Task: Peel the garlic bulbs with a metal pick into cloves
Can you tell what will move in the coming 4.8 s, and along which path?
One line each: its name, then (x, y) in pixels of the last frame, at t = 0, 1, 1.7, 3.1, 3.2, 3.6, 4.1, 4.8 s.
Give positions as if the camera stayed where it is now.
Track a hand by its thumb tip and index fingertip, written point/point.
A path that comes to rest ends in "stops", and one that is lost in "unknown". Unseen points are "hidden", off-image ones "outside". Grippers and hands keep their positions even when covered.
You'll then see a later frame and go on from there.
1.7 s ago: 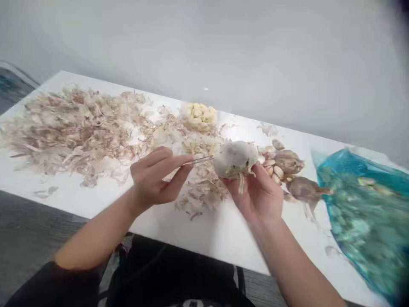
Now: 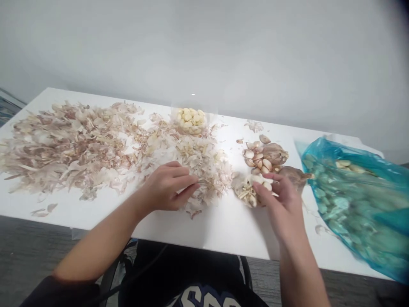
white garlic bulb: (248, 189) (204, 187) (198, 172) (200, 172) (201, 171) stops
metal tweezers pick: (199, 182) (195, 172) (183, 154) (187, 171) (189, 172) (192, 172) stops
left hand: (197, 184)/(197, 187) (188, 174)/(189, 176) (176, 158)/(176, 162) (185, 173)/(183, 178) (186, 174)/(185, 179) (188, 175)/(187, 181) (188, 176)/(186, 183) (186, 178)/(184, 189)
right hand: (254, 182)/(262, 177) (216, 183)/(214, 189) (238, 175)/(234, 178) (210, 175)/(207, 173) stops

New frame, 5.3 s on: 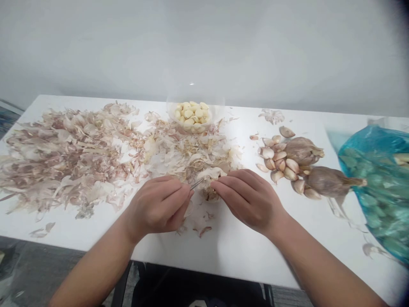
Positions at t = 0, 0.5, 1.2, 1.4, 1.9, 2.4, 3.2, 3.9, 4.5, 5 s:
left hand: (188, 190)/(190, 198) (188, 190)/(187, 202) (188, 189)/(186, 200) (187, 189)/(185, 202) (187, 189)/(184, 199) (186, 189)/(188, 198) (187, 189)/(184, 200) (182, 184)/(180, 196) (187, 187)/(183, 201) (190, 188)/(185, 199)

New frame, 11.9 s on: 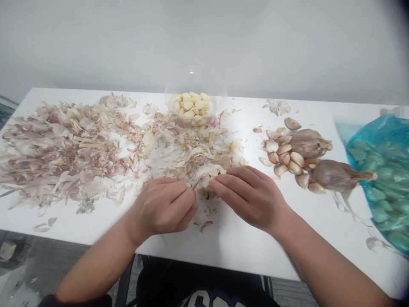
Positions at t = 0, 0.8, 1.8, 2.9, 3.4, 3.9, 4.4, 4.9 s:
white garlic bulb: (208, 180) (208, 181) (208, 181) (209, 180) (219, 176) (240, 162) (233, 165) (232, 168)
metal tweezers pick: (195, 185) (192, 184) hidden (190, 182) (190, 184) (195, 180) (200, 175) (203, 176)
right hand: (220, 185)/(214, 185) (221, 184)/(214, 185) (220, 184)/(213, 185) (222, 182)/(215, 184) (235, 168)/(228, 167) (261, 151)/(254, 147) (253, 155)/(246, 152) (252, 157)/(243, 154)

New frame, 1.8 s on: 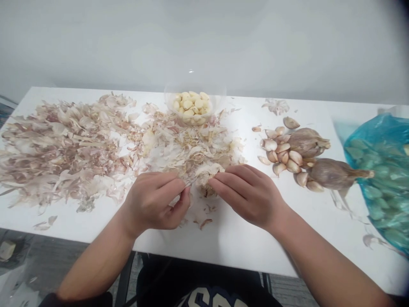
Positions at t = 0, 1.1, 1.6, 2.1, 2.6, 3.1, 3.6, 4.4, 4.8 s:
white garlic bulb: (208, 179) (208, 178) (218, 174) (239, 160) (232, 163) (231, 166) (230, 167) (235, 165) (242, 156)
metal tweezers pick: hidden (190, 180) (190, 182) (194, 178) (199, 173) (203, 174) (204, 176) (211, 177) (207, 171)
right hand: (219, 182)/(213, 183) (221, 180)/(215, 182) (234, 166)/(227, 166) (260, 149)/(252, 146) (252, 153)/(245, 150) (250, 155)/(242, 152) (249, 155)/(241, 153) (255, 152)/(247, 149) (267, 147)/(258, 144)

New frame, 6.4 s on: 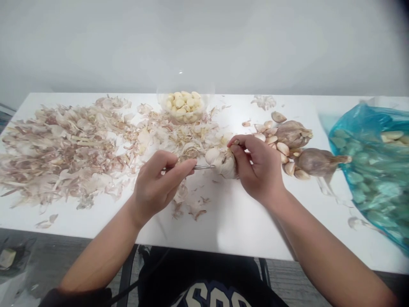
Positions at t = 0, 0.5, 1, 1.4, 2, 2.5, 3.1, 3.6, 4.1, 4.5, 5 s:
white garlic bulb: (222, 161) (222, 162) (222, 163) (222, 162) (222, 163) (222, 162) (221, 162) (222, 166) (222, 175) (224, 179) (222, 184)
metal tweezers pick: (202, 167) (203, 169) (204, 170) (204, 173) (204, 171) (204, 170) (208, 175) (197, 167) (199, 173) (198, 174) (201, 177)
left hand: (189, 167)/(193, 165) (189, 168)/(193, 167) (189, 170)/(192, 173) (190, 171)/(196, 171) (188, 170)/(195, 170) (189, 168)/(195, 170) (191, 171)/(198, 175) (182, 166)/(188, 165) (187, 172)/(191, 171) (185, 170)/(189, 173) (190, 171)/(196, 174)
right hand: (237, 146)/(228, 150) (237, 147)/(227, 150) (235, 149)/(225, 151) (236, 150)/(225, 149) (236, 151)/(224, 150) (235, 151)/(223, 150) (233, 150)/(223, 151) (235, 151)/(224, 155) (226, 162)/(218, 166) (225, 164)/(220, 170) (222, 169)/(218, 175)

